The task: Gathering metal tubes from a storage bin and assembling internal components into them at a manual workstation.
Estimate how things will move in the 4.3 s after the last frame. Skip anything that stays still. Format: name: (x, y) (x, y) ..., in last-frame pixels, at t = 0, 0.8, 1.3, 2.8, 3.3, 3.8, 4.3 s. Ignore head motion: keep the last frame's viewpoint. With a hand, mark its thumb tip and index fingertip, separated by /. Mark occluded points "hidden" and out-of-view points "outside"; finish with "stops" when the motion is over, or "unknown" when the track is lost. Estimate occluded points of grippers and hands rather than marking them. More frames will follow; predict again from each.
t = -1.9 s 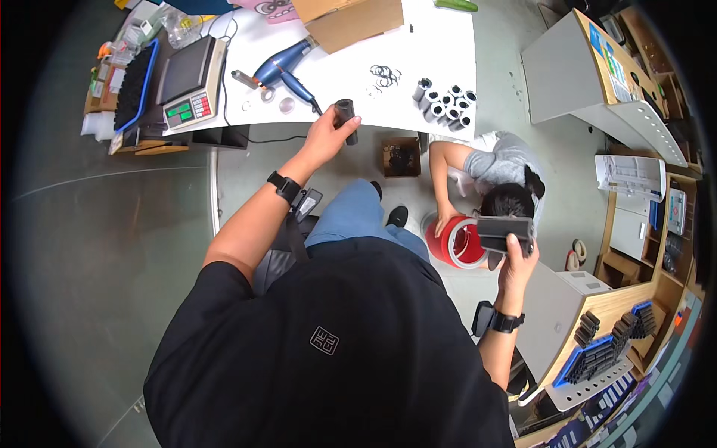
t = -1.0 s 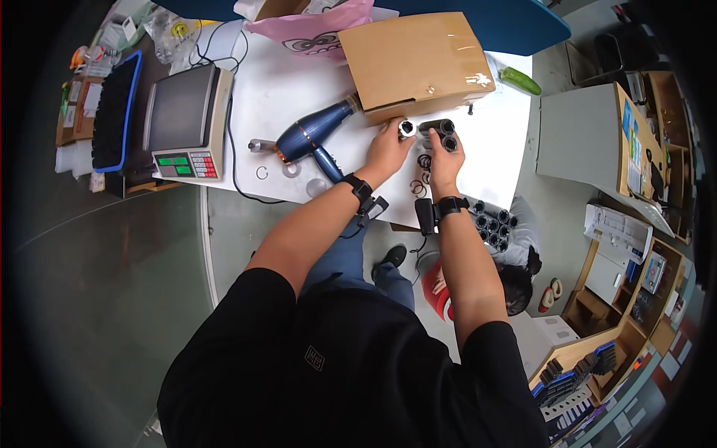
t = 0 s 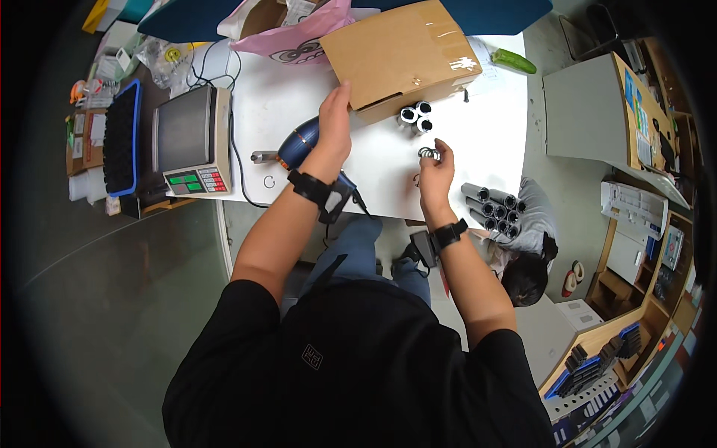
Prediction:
closed brown cardboard box: (400, 59) (479, 43) (179, 240) (228, 211) stops
left hand: (347, 85)/(356, 84) (429, 24)/(451, 20) (141, 404)/(137, 386) (305, 258)/(305, 261) (333, 231)/(330, 234) (347, 266)/(344, 267) (396, 241)/(391, 242)
right hand: (423, 159)/(434, 142) (482, 273)/(480, 265) (491, 288)/(489, 284) (465, 339)/(463, 336) (431, 360)/(428, 356) (438, 361)/(433, 359) (403, 387)/(400, 384)

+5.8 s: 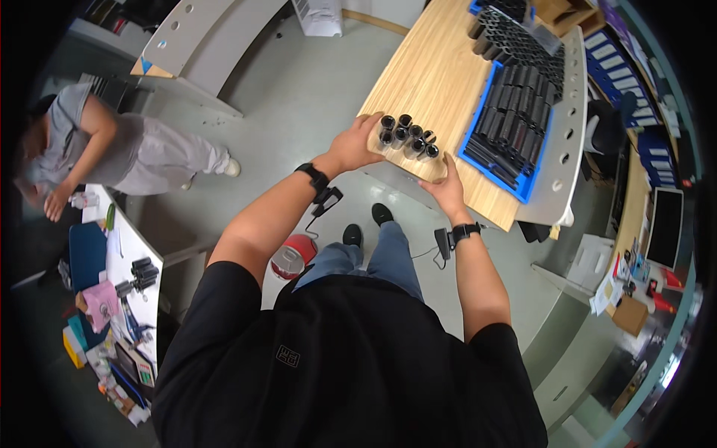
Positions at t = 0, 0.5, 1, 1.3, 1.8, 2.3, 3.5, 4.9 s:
large bunch of dark metal tubes: (408, 137) (411, 143) (414, 145) (384, 178) (282, 313) (213, 355) (137, 307) (125, 292)
left hand: (381, 158)/(381, 117) (396, 157)/(413, 126) (401, 156)/(417, 131) (378, 192)/(388, 160) (293, 321)/(271, 305) unknown
right hand: (421, 181)/(444, 154) (404, 166)/(417, 135) (407, 166)/(419, 139) (395, 195)/(397, 163) (306, 311)/(283, 294) (229, 353)/(210, 342) (148, 312)/(141, 297) (221, 316)/(225, 309)

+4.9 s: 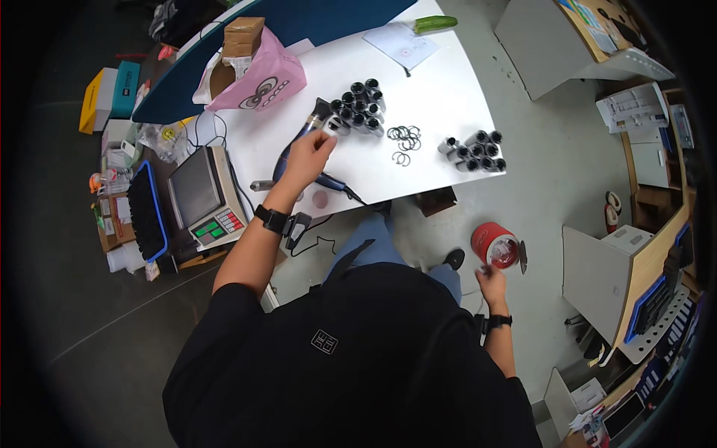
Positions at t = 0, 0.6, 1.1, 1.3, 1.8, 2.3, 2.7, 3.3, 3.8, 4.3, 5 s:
bunch of three dark metal tubes: hidden hidden hidden hidden hidden hidden (653, 312) (654, 309) (659, 314) (640, 281) (639, 282)
left hand: (332, 139)/(329, 144) (383, 265)/(377, 265) (455, 220)/(453, 221) (503, 222)/(502, 223) (583, 287)/(580, 284) (640, 294)/(639, 289) (653, 308)/(653, 299) (653, 313)/(648, 307) (656, 317)/(656, 312) (637, 285)/(640, 278) (635, 283)/(642, 269)
right hand: (477, 271)/(484, 266) (496, 360)/(490, 360) (474, 385)/(469, 383) (476, 383)/(471, 381) (550, 379)/(547, 377) (624, 338)/(622, 337) (653, 317)/(649, 322) (653, 312)/(646, 317) (656, 315)/(653, 314) (636, 283)/(635, 278) (632, 289)/(638, 280)

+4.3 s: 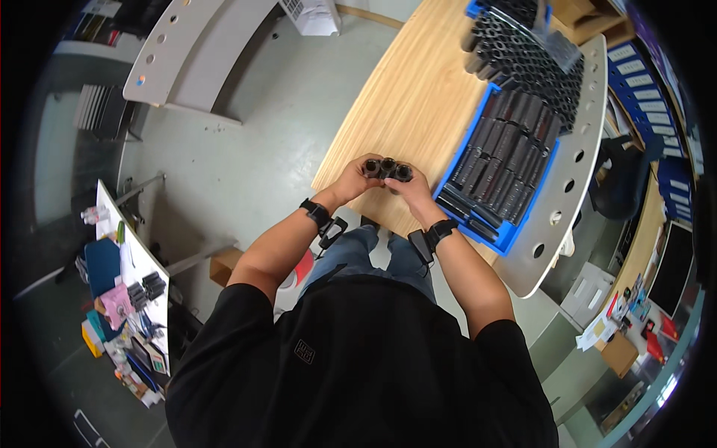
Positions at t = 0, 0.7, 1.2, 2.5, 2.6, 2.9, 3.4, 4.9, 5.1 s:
bunch of three dark metal tubes: hidden hidden (513, 149) (532, 133) (533, 133) (516, 158) (407, 227) (380, 203) (380, 208)
left hand: (385, 181)/(388, 163) (370, 189)/(366, 157) (460, 133)/(460, 117) (525, 138)/(512, 124) (525, 139)/(513, 125) (508, 176)/(504, 156) (401, 240)/(404, 229) (375, 210)/(372, 190) (377, 212)/(374, 194)
right hand: (384, 180)/(386, 171) (388, 192)/(393, 168) (530, 148)/(535, 143) (526, 135)/(526, 136) (527, 136)/(527, 136) (514, 176)/(515, 166) (414, 228)/(411, 222) (381, 211)/(386, 190) (379, 216)/(382, 193)

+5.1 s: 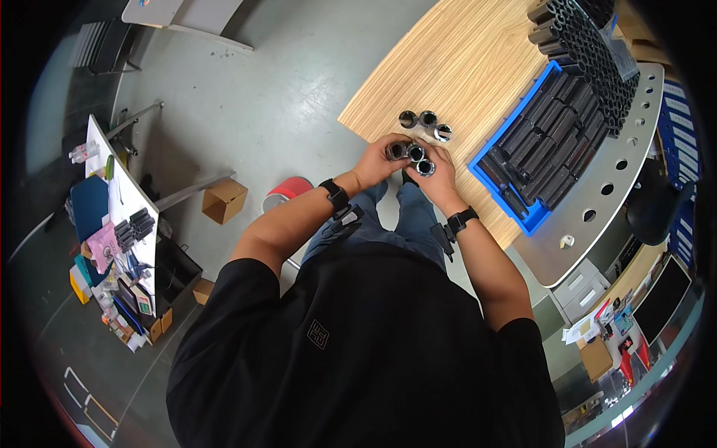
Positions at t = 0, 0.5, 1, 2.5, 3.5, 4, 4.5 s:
bunch of three dark metal tubes: (426, 123) (426, 123) (430, 120) (229, 312) (145, 287) (128, 251) (131, 249)
bunch of three dark metal tubes: (412, 157) (422, 163) (419, 144) (239, 312) (149, 285) (134, 255) (138, 257)
left hand: (410, 160)/(410, 140) (402, 169)/(403, 154) (407, 135)/(415, 106) (243, 308)/(242, 297) (154, 283)/(154, 277) (142, 252)/(139, 247) (145, 249)/(140, 243)
right hand: (412, 165)/(419, 142) (425, 176)/(430, 157) (425, 158)/(425, 136) (246, 303)/(240, 288) (154, 282)/(153, 277) (144, 256)/(141, 249) (148, 255)/(142, 250)

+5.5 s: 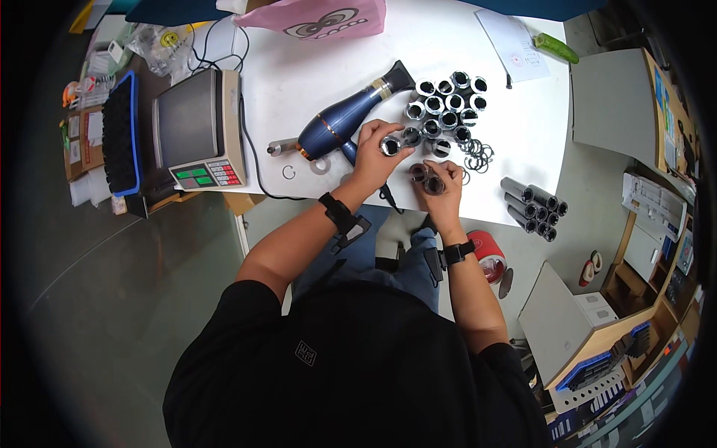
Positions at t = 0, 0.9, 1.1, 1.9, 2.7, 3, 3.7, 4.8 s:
left hand: (409, 151)/(401, 128) (390, 160)/(385, 127) (391, 161)/(386, 131) (375, 154)/(373, 137) (356, 264)/(355, 265) (393, 269)/(395, 264) (467, 262)/(466, 262) (529, 312)/(526, 310)
right hand: (418, 183)/(427, 163) (424, 178)/(439, 166) (425, 177)/(442, 166) (456, 212)/(462, 200) (482, 340)/(480, 337) (453, 364)/(449, 365) (466, 376)/(464, 373) (568, 377)/(567, 374)

